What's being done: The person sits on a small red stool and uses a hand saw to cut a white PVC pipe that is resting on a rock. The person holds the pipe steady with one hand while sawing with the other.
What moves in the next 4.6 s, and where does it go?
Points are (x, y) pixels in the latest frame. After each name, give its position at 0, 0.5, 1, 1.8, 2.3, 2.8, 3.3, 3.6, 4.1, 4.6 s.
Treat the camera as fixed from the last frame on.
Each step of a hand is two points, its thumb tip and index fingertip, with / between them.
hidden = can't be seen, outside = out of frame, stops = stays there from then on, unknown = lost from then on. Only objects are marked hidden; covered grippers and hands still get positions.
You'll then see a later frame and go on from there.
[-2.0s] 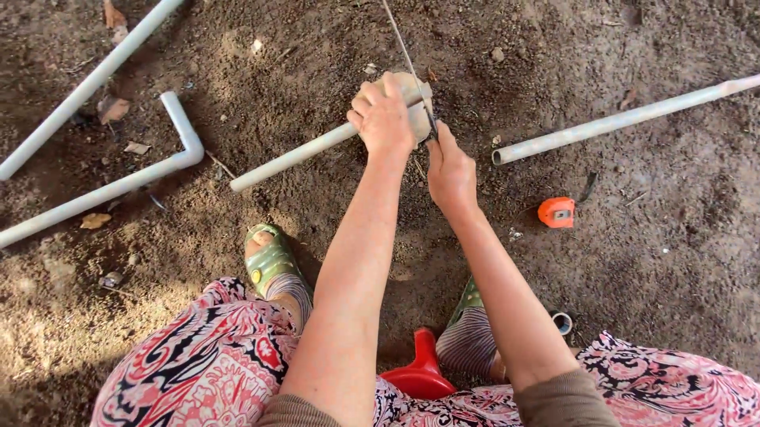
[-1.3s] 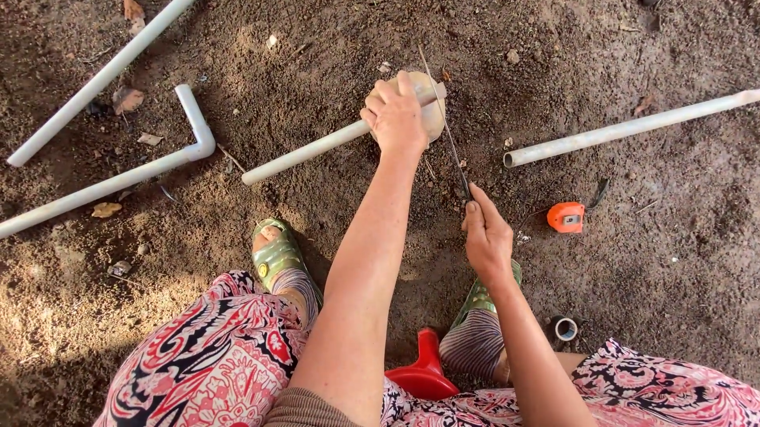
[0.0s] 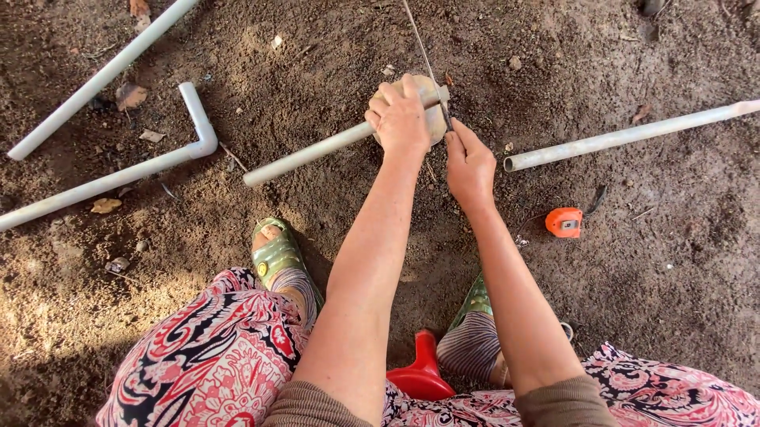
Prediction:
hand saw with black handle: (433, 74) (457, 158) (435, 83) (431, 77) (456, 161) (430, 73) (457, 156) (433, 79) (456, 162) (430, 74)
right hand: (452, 137)/(454, 121) (475, 228)/(476, 208) (452, 146)/(457, 130) (451, 134)/(454, 121) (472, 229)/(477, 208) (452, 138)/(455, 123) (471, 225)/(477, 205) (453, 145)/(458, 130) (469, 232)/(479, 210) (448, 138)/(451, 123)

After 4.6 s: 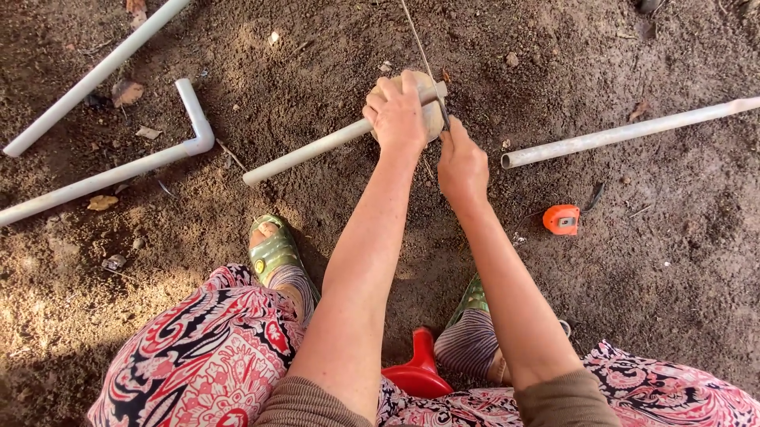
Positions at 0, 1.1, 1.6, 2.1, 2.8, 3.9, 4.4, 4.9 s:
hand saw with black handle: (429, 70) (436, 87) (451, 137) (444, 109) (430, 73) (441, 105) (454, 140) (443, 107)
right hand: (447, 135)/(450, 120) (450, 155)/(457, 137) (462, 206)/(471, 185) (457, 176)/(461, 160) (449, 135)/(446, 123) (455, 170)/(458, 154) (467, 207)/(471, 190) (454, 172)/(456, 156)

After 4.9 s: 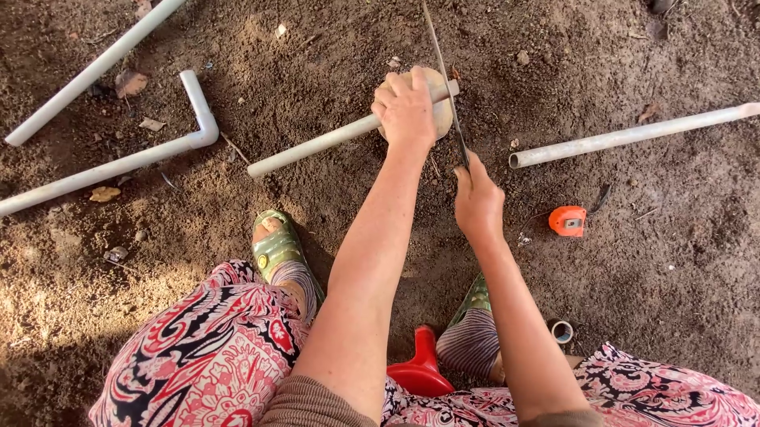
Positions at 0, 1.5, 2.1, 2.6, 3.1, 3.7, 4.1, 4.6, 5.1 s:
hand saw with black handle: (452, 103) (455, 115) (461, 139) (444, 78) (464, 151) (448, 78) (440, 74) (445, 101) (425, 82)
short straight white PVC pipe: (354, 129) (354, 131) (354, 129) (351, 130) (350, 127) (348, 119) (354, 135) (355, 145) (354, 134)
left hand: (409, 119)/(413, 69) (410, 123)/(413, 73) (411, 118)/(414, 72) (410, 119)/(414, 71) (408, 122)/(413, 71) (411, 116)/(414, 85) (410, 129)/(416, 68) (435, 137)/(418, 64) (415, 122)/(401, 67)
right hand: (462, 170)/(464, 153) (469, 185)/(477, 166) (469, 208)/(475, 189) (462, 144)/(466, 121) (479, 223)/(484, 197) (454, 147)/(461, 128) (455, 140)/(461, 123) (452, 164)/(460, 146) (440, 149)/(444, 133)

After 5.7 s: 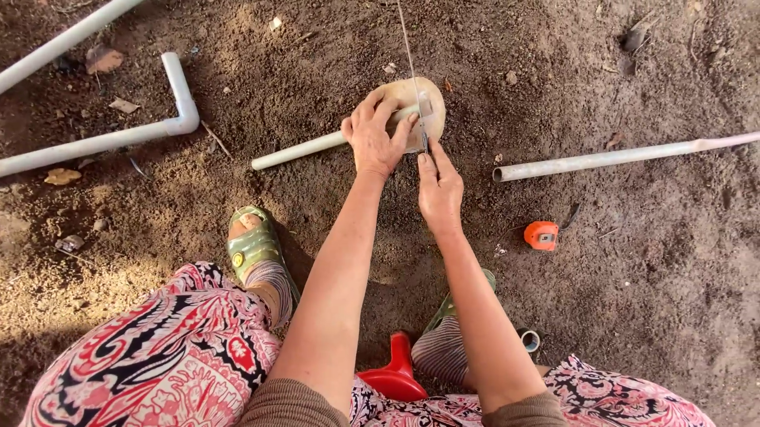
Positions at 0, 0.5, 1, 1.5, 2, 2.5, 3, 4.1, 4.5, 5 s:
hand saw with black handle: (417, 93) (422, 96) (421, 94) (425, 149) (430, 176) (417, 85) (425, 138) (424, 143) (425, 161) (417, 88)
right hand: (424, 153)/(433, 138) (425, 157)/(433, 141) (427, 156)/(425, 143) (430, 219)/(437, 201) (430, 249)/(439, 230) (422, 147)/(429, 128) (427, 210)/(436, 192) (427, 216)/(436, 197) (434, 230)/(437, 211) (425, 146)/(433, 136)

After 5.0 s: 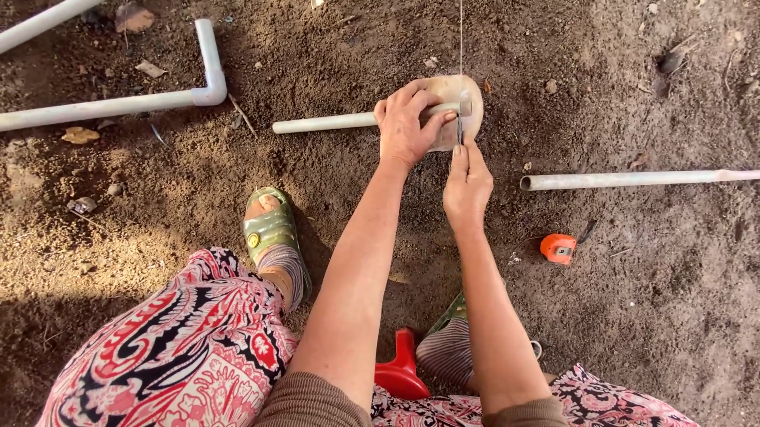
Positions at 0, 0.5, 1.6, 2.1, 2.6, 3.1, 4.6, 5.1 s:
hand saw with black handle: (461, 87) (463, 90) (461, 132) (460, 129) (461, 99) (458, 172) (461, 100) (460, 127)
right hand: (462, 147)/(469, 137) (463, 154)/(463, 139) (467, 203)/(471, 185) (459, 198)/(467, 182) (457, 167)/(466, 153) (460, 246)/(466, 225) (462, 170)/(470, 153) (460, 199)/(466, 180)

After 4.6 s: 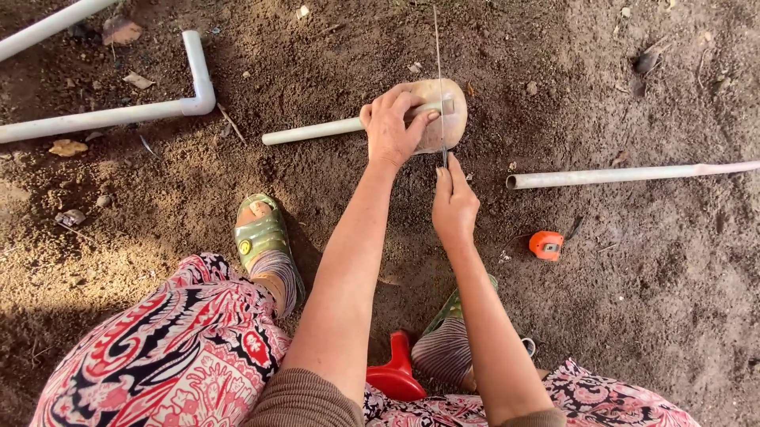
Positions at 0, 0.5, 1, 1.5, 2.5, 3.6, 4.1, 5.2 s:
hand saw with black handle: (442, 103) (442, 130) (443, 104) (444, 164) (442, 94) (447, 152) (444, 139) (450, 134)
right hand: (446, 170)/(453, 155) (444, 199)/(451, 181) (439, 170)/(448, 155) (448, 232)/(454, 213) (445, 154)/(450, 144) (447, 221)/(456, 205) (447, 208)/(454, 190) (453, 207)/(463, 186)

